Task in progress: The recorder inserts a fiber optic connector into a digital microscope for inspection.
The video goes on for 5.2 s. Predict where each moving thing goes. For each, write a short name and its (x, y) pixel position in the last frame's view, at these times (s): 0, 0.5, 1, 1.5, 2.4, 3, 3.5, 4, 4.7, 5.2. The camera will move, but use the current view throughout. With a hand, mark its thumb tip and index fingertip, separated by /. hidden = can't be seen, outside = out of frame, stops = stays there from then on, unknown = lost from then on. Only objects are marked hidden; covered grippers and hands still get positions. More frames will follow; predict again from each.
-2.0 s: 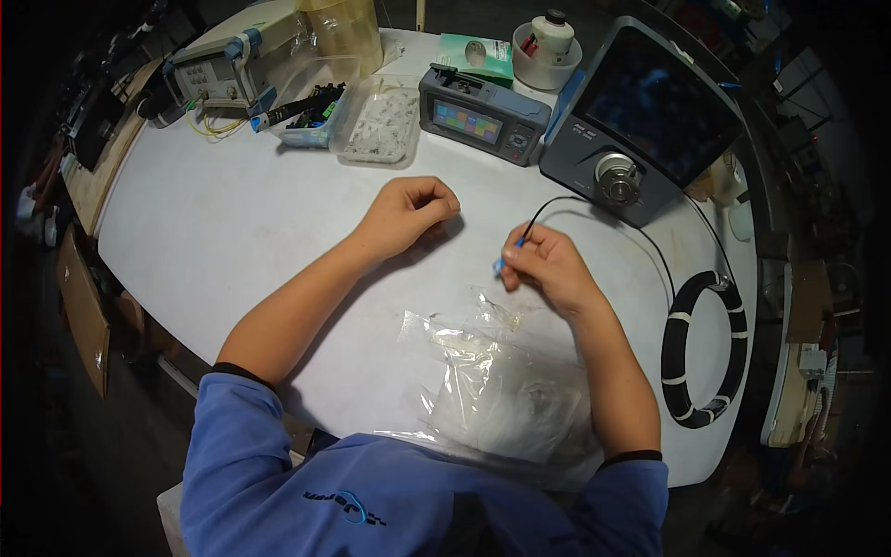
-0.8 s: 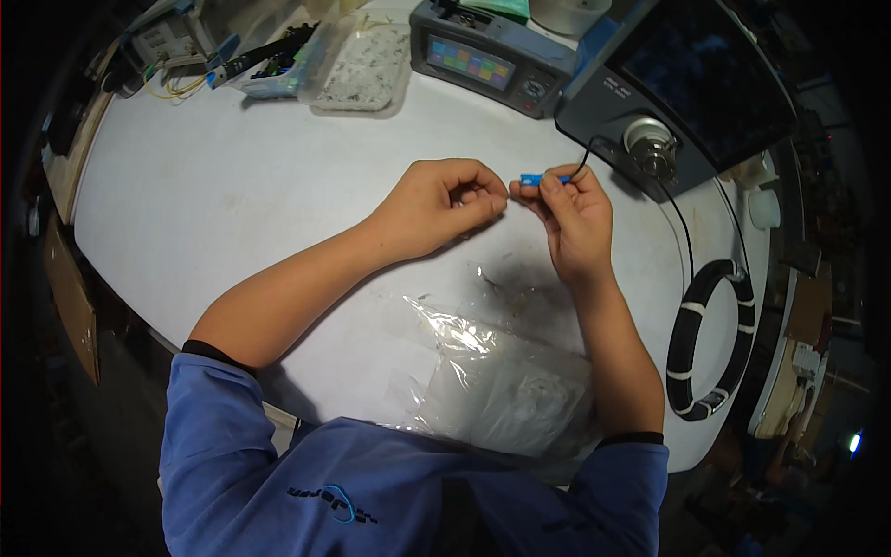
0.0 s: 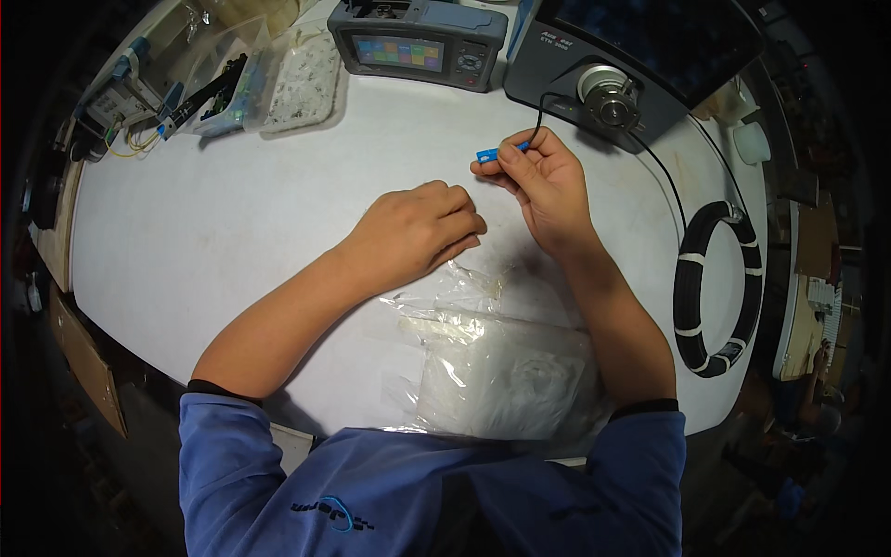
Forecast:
coiled black fiber optic cable with blue connectors: (688, 290) (689, 289) (689, 289) (688, 291) (693, 287) (696, 243) (685, 259) (688, 318) (707, 297) (708, 292)
left hand: (470, 245)/(473, 231) (448, 182)/(452, 177) (443, 191)/(443, 180) (445, 193)/(445, 181) (441, 204)/(447, 180) (452, 181)/(451, 172) (509, 237)/(509, 229) (590, 287)/(606, 280) (623, 201)/(630, 193) (588, 224)/(568, 215)
right hand: (504, 146)/(498, 144) (505, 151)/(494, 150) (490, 162)/(480, 160) (487, 162)/(477, 160) (457, 173)/(450, 176) (667, 248)/(709, 229) (655, 307)/(691, 279) (671, 393)/(694, 359) (681, 327)/(704, 316) (685, 338)/(703, 327)

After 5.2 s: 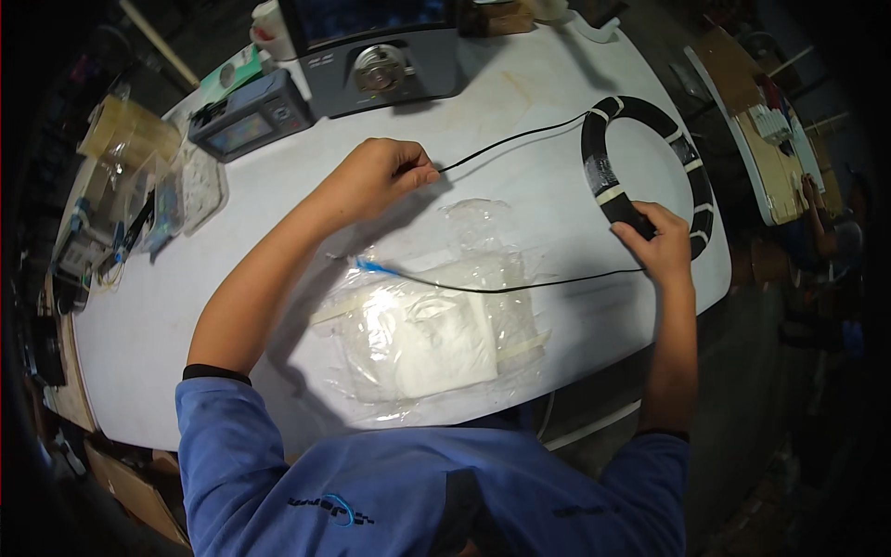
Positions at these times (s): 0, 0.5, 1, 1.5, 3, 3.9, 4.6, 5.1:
coiled black fiber optic cable with blue connectors: (597, 167) (550, 133) (539, 116) (525, 123) (506, 156) stops
left hand: (433, 176)/(418, 180) (395, 233)/(383, 246) (390, 245)/(383, 256) (420, 280)/(427, 282) (425, 308)/(457, 268) (427, 282)/(444, 267) stops
right hand: (616, 226)/(630, 207) (607, 192)/(612, 169) (547, 143)/(569, 124) (542, 140)/(561, 123) (428, 331)/(440, 320) stops

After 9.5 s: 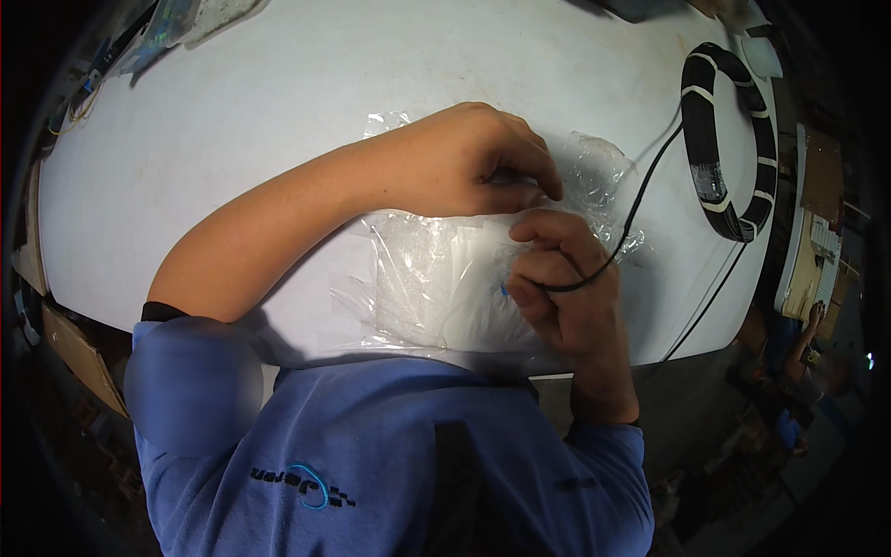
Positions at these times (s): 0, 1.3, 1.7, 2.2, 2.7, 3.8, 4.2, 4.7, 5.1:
coiled black fiber optic cable with blue connectors: (700, 139) (700, 139) (701, 135) (705, 128) (700, 122) (693, 116) stops
left hand: (523, 194)/(550, 190) (532, 200)/(551, 193) (528, 195)/(544, 191) (506, 206)/(509, 193) (473, 14)/(473, 31) outside/(586, 1) outside outside outside
right hand: (493, 285)/(519, 273) (503, 283)/(521, 274) (513, 284)/(525, 263) (509, 252)/(531, 189) (551, 157)/(565, 126) (568, 125)/(582, 142) (567, 124)/(581, 138) (566, 125)/(580, 139) (584, 114)/(594, 129)

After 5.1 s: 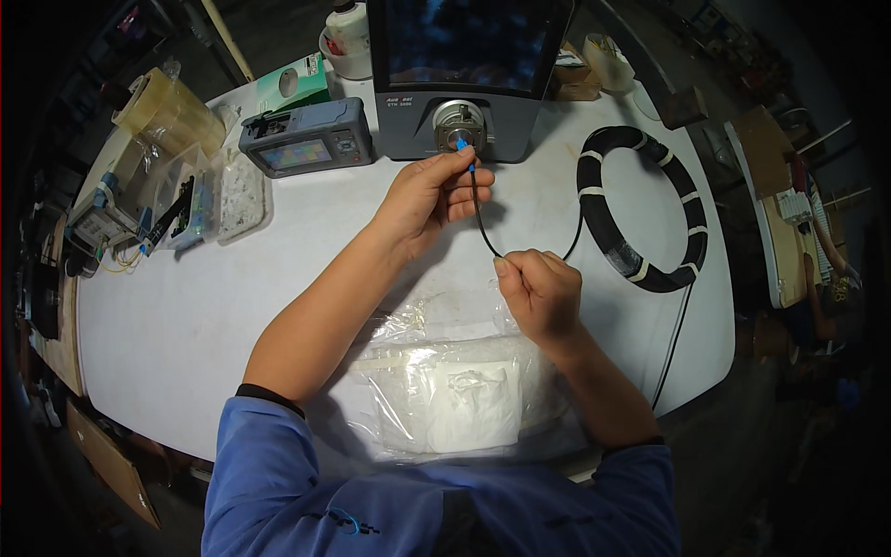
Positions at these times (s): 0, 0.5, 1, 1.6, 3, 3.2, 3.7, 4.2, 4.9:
left hand: (465, 146)/(474, 161) (456, 141)/(470, 160) (430, 167)/(416, 130) (444, 162)/(452, 110) stops
right hand: (494, 264)/(505, 272) (490, 260)/(495, 260) (504, 184)/(507, 162) (473, 162)/(475, 115) (481, 160)/(474, 114) (479, 163)/(477, 116) (478, 163)/(476, 116) (478, 165)/(474, 114) (478, 168)/(480, 118)

